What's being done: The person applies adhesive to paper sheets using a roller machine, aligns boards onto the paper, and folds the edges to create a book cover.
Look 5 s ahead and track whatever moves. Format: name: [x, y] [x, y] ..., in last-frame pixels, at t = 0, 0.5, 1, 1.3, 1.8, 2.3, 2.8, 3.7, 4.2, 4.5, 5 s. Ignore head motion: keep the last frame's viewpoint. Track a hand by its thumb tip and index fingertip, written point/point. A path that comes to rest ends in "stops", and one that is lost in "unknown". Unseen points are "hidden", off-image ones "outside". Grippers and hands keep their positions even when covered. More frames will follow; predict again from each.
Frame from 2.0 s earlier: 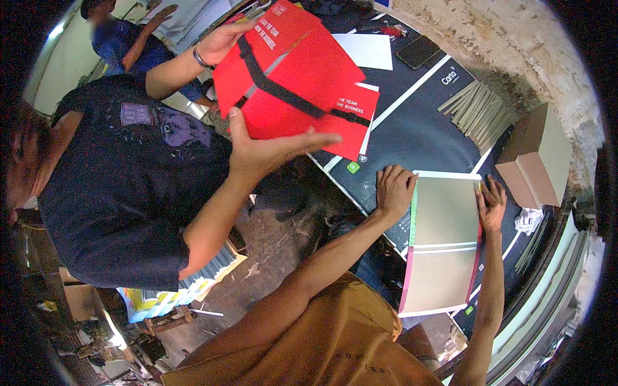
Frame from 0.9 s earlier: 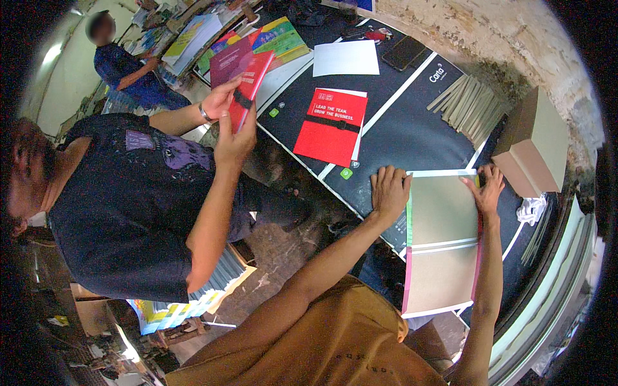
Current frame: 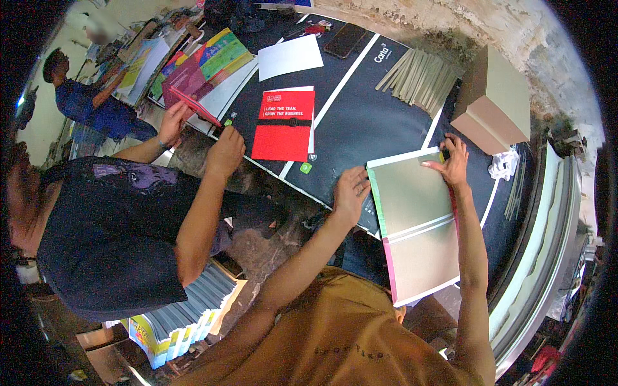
left hand: [351, 168]/[363, 167] [355, 164]/[365, 167] [408, 176]/[381, 158] [420, 182]/[404, 151] [415, 182]/[407, 158] [407, 193]/[395, 164] [404, 185]/[393, 157] [328, 133]/[291, 117] [390, 180]/[382, 149] [394, 182]/[393, 160] [427, 177]/[425, 152]
right hand: [424, 164]/[443, 149] [423, 164]/[443, 150] [421, 165]/[441, 148] [419, 168]/[438, 143] [419, 175]/[424, 152] [422, 174]/[430, 149] [412, 177]/[419, 158] [397, 176]/[398, 161] [398, 175]/[401, 160] [416, 171]/[429, 149] [428, 168]/[435, 151]

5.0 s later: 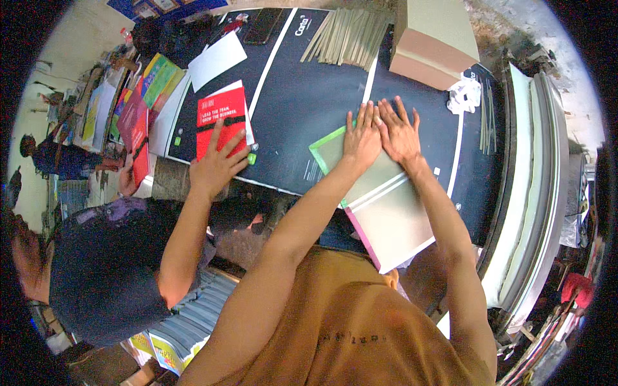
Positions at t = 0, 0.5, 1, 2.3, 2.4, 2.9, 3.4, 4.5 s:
colorful hardboard book cover: [380, 190] [379, 192] [384, 191] [364, 184] [365, 181] [378, 196] stops
left hand: [381, 135]/[372, 110] [333, 86]/[319, 79] [365, 110]/[362, 90] [355, 127]/[334, 102] [356, 126]/[336, 101] [352, 143]/[339, 122] [331, 120]/[326, 121] [320, 129]/[313, 122]
right hand: [378, 125]/[381, 106] [379, 124]/[383, 112] [386, 219]/[402, 206] [396, 146]/[428, 134] [397, 144]/[429, 133] [403, 152]/[428, 134] [410, 142]/[420, 133] [396, 138]/[420, 130]

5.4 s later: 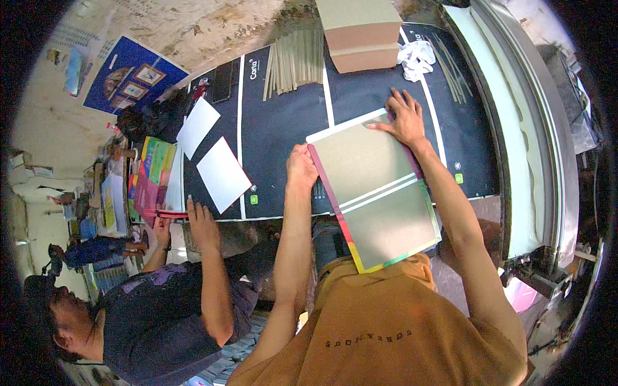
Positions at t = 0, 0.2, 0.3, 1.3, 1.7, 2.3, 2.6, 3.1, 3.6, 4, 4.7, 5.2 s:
colorful hardboard book cover: [379, 191] [376, 193] [378, 192] [379, 195] [385, 192] [389, 190] [380, 194] [378, 196] [379, 196] [377, 196] [362, 121] [360, 138]
left hand: [301, 143]/[312, 137] [337, 132]/[329, 132] [355, 133]/[343, 126] [352, 156]/[333, 139] [323, 151]/[322, 144] [365, 142]/[346, 123] [374, 158]/[354, 132] [351, 163]/[339, 142] [338, 107]/[319, 93] [325, 111]/[314, 102] [277, 134]/[275, 121] [335, 152]/[316, 138]
right hand: [372, 127]/[393, 112] [369, 132]/[390, 110] [370, 133]/[391, 104] [374, 139]/[378, 112] [381, 135]/[383, 109] [382, 134]/[383, 110] [378, 140]/[380, 112] [360, 146]/[364, 119] [378, 138]/[383, 122] [454, 215]/[459, 207] [479, 160]/[468, 143] [359, 176]/[365, 149]

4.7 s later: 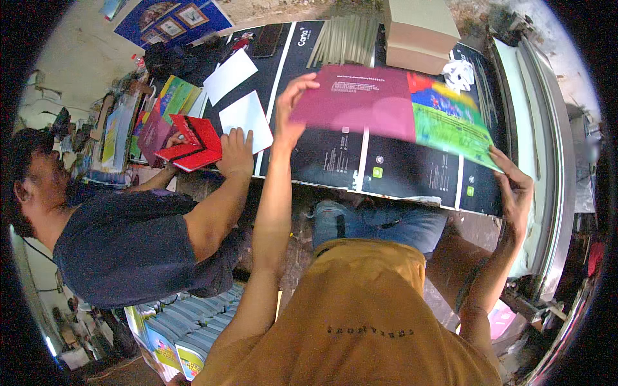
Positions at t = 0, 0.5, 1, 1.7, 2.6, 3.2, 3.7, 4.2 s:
colorful hardboard book cover: [401, 108] [387, 127] [388, 133] [388, 133] [388, 133] [391, 131] [386, 134] [390, 139]
left hand: [316, 99]/[318, 86] [360, 134]/[346, 115] [360, 139]/[349, 119] unknown
right hand: [494, 173]/[489, 155] [379, 161]/[390, 138] [366, 103]/[380, 87] [373, 193]/[390, 170] [381, 185]/[390, 171] [443, 125]/[439, 132] [432, 143]/[419, 141] [428, 146]/[421, 137]

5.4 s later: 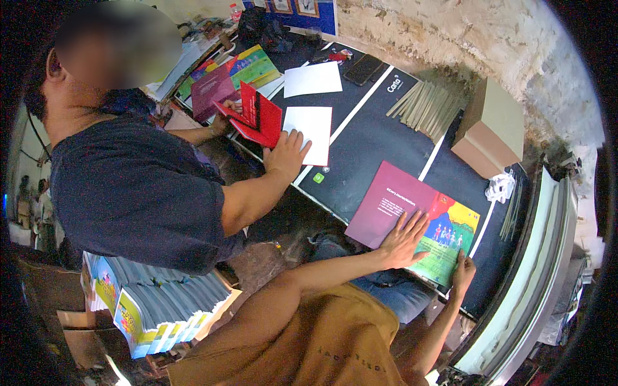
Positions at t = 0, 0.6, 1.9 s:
colorful hardboard book cover: [422, 222] [418, 227] [442, 170]
left hand: [426, 253]/[427, 219] [390, 177]/[377, 174] [360, 187]/[363, 184]
right hand: [461, 251]/[456, 263] [469, 246]/[466, 258] [490, 153]/[500, 151]

